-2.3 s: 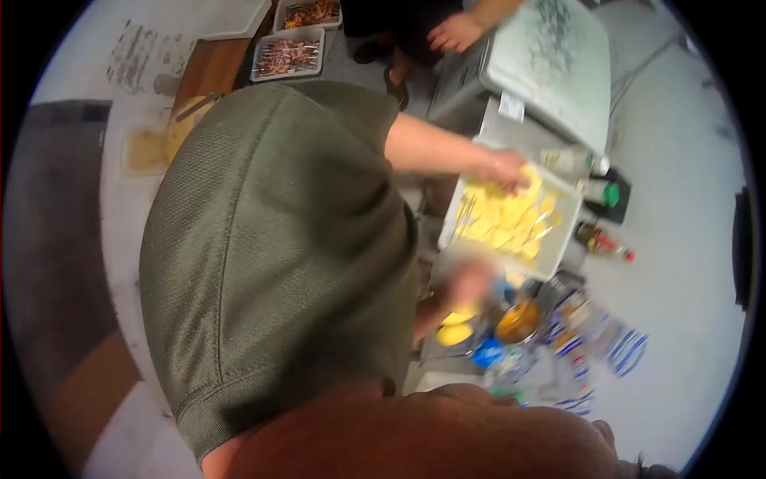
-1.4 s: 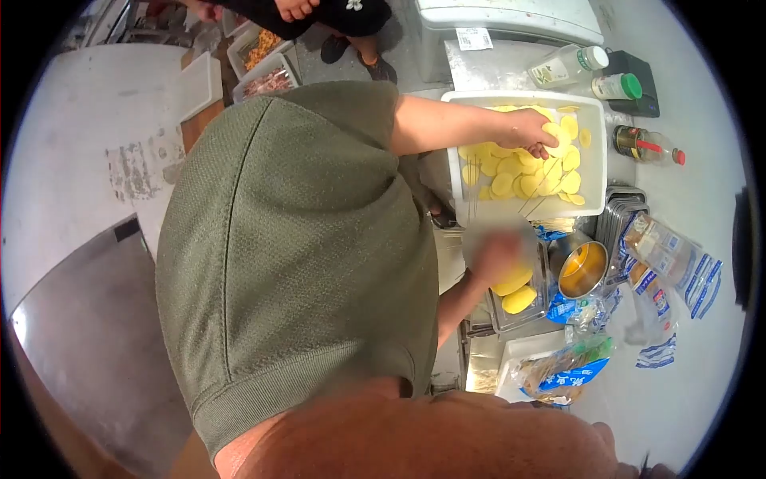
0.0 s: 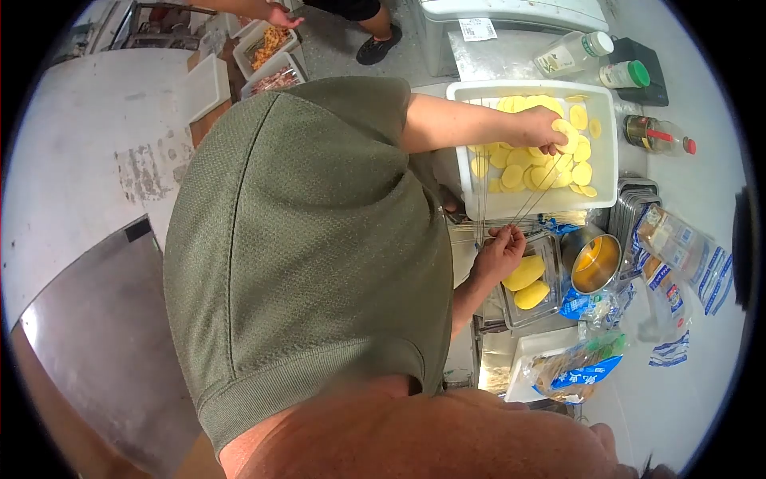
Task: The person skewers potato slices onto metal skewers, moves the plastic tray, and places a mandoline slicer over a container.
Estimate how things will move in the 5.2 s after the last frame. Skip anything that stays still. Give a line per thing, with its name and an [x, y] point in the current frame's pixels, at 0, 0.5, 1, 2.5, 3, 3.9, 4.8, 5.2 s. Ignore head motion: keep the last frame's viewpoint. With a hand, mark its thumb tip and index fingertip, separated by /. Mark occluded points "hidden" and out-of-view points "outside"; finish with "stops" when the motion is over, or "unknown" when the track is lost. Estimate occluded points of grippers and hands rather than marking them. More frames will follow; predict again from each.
pair of metal skewers: [533, 201] [532, 201] [533, 198] [554, 215] [558, 241] [547, 266] [539, 254] [540, 260]
yellow potato slice: [565, 135] [567, 138] [564, 139] [554, 212] [557, 240] [554, 258] [548, 246] [549, 252]
left hand: [566, 142]/[557, 135] [568, 144]/[558, 139] [564, 148]/[559, 146] [545, 150]/[552, 135] [563, 165]/[571, 147] [585, 147]/[589, 144] [543, 189]/[562, 190] [544, 182]/[561, 178]
right hand: [508, 228]/[508, 226] [507, 230]/[508, 229] [510, 223]/[510, 222] [525, 241]/[525, 240] [526, 267]/[525, 265] [526, 281]/[523, 281] [518, 271]/[517, 270] [516, 275]/[514, 275]

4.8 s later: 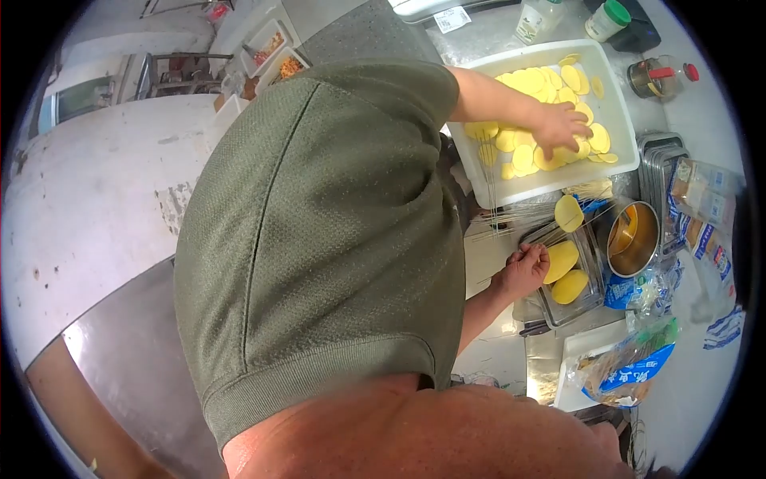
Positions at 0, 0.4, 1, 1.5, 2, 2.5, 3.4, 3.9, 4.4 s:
pair of metal skewers: [560, 224] [562, 231] [559, 214] [551, 190] stops
yellow potato slice: [569, 213] [571, 220] [568, 199] [556, 169] stops
yellow potato slice: hidden hidden [582, 130] [580, 118] [579, 106] [580, 107] [577, 108] [579, 123] [581, 127]
left hand: [554, 153]/[576, 151] [554, 145]/[573, 139] [583, 128]/[574, 121] [577, 125]/[576, 123] [581, 114]/[581, 115] [581, 114]/[578, 114] [580, 118]/[577, 118] [583, 131]/[583, 134] [585, 131]/[585, 128]
right hand: [539, 246]/[538, 246] [538, 252]/[536, 252] [540, 238]/[541, 236] [534, 213]/[535, 213] stops

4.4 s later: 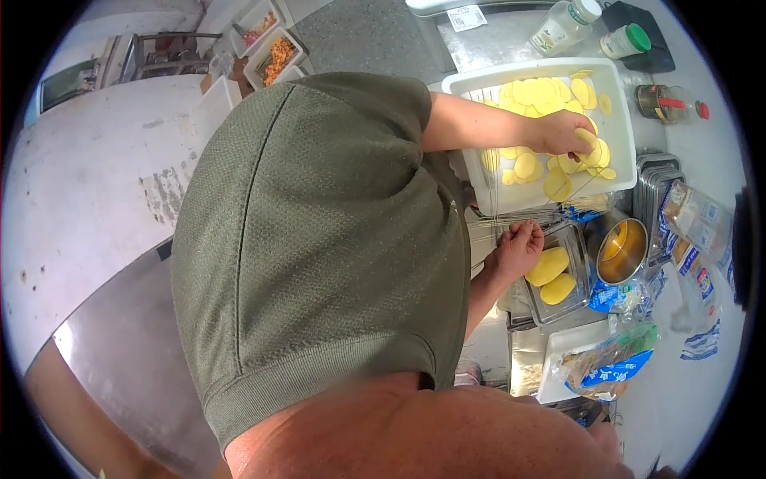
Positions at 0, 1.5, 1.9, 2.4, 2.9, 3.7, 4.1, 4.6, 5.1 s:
pair of metal skewers: [549, 202] [552, 200] [556, 198] [557, 196] [554, 194] [564, 218] [557, 214] [551, 197] [553, 200]
yellow potato slice: [558, 186] [570, 176] [576, 172] [574, 172] [571, 166] [584, 169] [602, 129] [602, 115] [607, 121]
yellow potato slice: [588, 146] [591, 152] [592, 149] [587, 149] [584, 140] [597, 143] [591, 120] [592, 107] [598, 111]
left hand: [591, 152]/[591, 146] [591, 163]/[593, 150] [593, 160]/[587, 147] [587, 163]/[581, 147] [584, 157]/[578, 150] [590, 159]/[586, 154] [593, 143]/[591, 138] [591, 127]/[584, 122] [596, 133]/[585, 126]
right hand: [531, 222]/[529, 223] [547, 213]/[546, 214] [553, 208]/[550, 209] [549, 208]/[549, 208] [549, 203]/[547, 203] [558, 234]/[554, 232] [540, 245]/[550, 237] [533, 232]/[543, 224] [531, 235]/[541, 227]

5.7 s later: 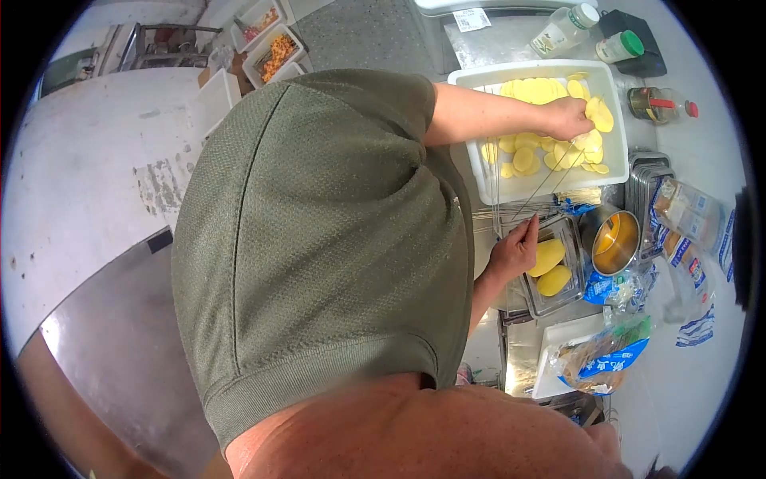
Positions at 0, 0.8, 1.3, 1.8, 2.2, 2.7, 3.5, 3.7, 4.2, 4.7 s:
yellow potato slice: [602, 117] [603, 122] [602, 128] [603, 125] [600, 123] [601, 129] [604, 134] [606, 139] [608, 143] [603, 138]
yellow potato slice: [594, 108] [595, 112] [593, 118] [594, 115] [589, 114] [590, 118] [592, 124] [594, 128] [595, 131] [590, 126]
left hand: [591, 128]/[580, 122] [592, 133]/[580, 124] [593, 143]/[589, 135] [592, 137]/[582, 131] [587, 137]/[578, 131] [594, 140]/[588, 139] [597, 147]/[599, 142] [597, 149]/[598, 146] stops

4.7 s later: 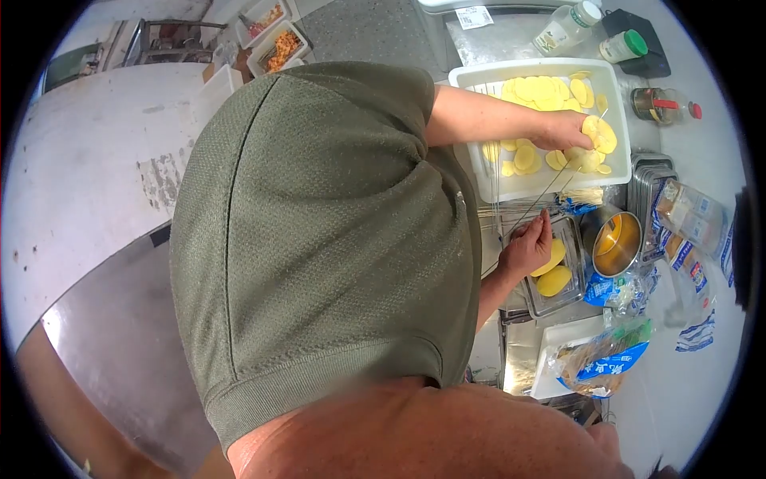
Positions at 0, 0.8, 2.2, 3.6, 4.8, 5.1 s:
pair of metal skewers: [554, 189] [552, 191] [536, 193] [499, 183] [496, 179] hidden
yellow potato slice: [603, 138] [595, 147] [556, 163] [489, 123] hidden hidden
left hand: [594, 149]/[602, 151] [576, 145]/[594, 139] [577, 134]/[565, 144] [540, 107]/[536, 102] [532, 110]/[531, 104] [532, 104]/[534, 94]
right hand: [539, 219]/[542, 208] [538, 215]/[544, 208] [537, 198]/[538, 188] [537, 220]/[539, 218] [494, 232]/[492, 230] [482, 258]/[478, 256]

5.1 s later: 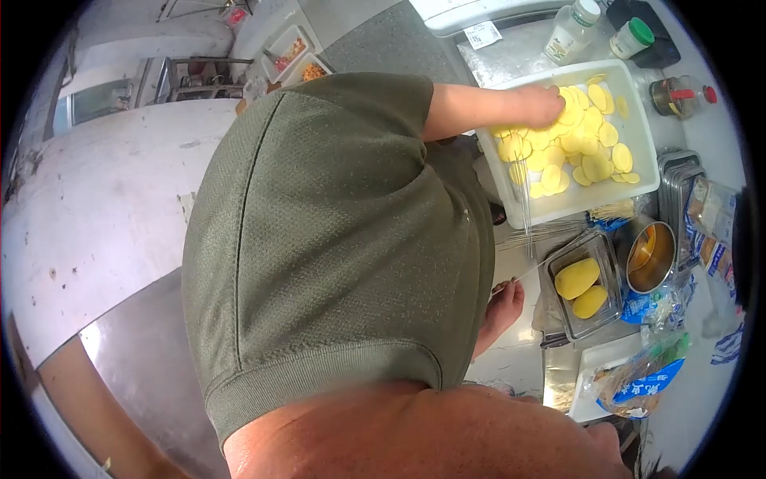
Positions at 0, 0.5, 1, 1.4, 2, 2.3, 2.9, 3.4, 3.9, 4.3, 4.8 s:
pair of metal skewers: [547, 260] [542, 299] [567, 284] [566, 262] [571, 224] [565, 228] [579, 255] [586, 230] [582, 203] stops
left hand: [551, 118]/[553, 108] [575, 120]/[576, 115] [583, 118]/[579, 115] [581, 113]/[576, 108] [589, 177]/[581, 178] [595, 217]/[587, 224] [559, 110]/[558, 106] [589, 128]/[586, 123] [599, 137]/[598, 133] stops
right hand: [513, 282]/[510, 281] [503, 321]/[506, 315] [528, 306]/[532, 301] [535, 285]/[538, 280] [538, 259]/[539, 255] [540, 258]/[541, 254] [565, 265]/[564, 266] [569, 250]/[569, 250] [561, 233]/[565, 234] [557, 234]/[561, 230] [555, 234]/[560, 230]

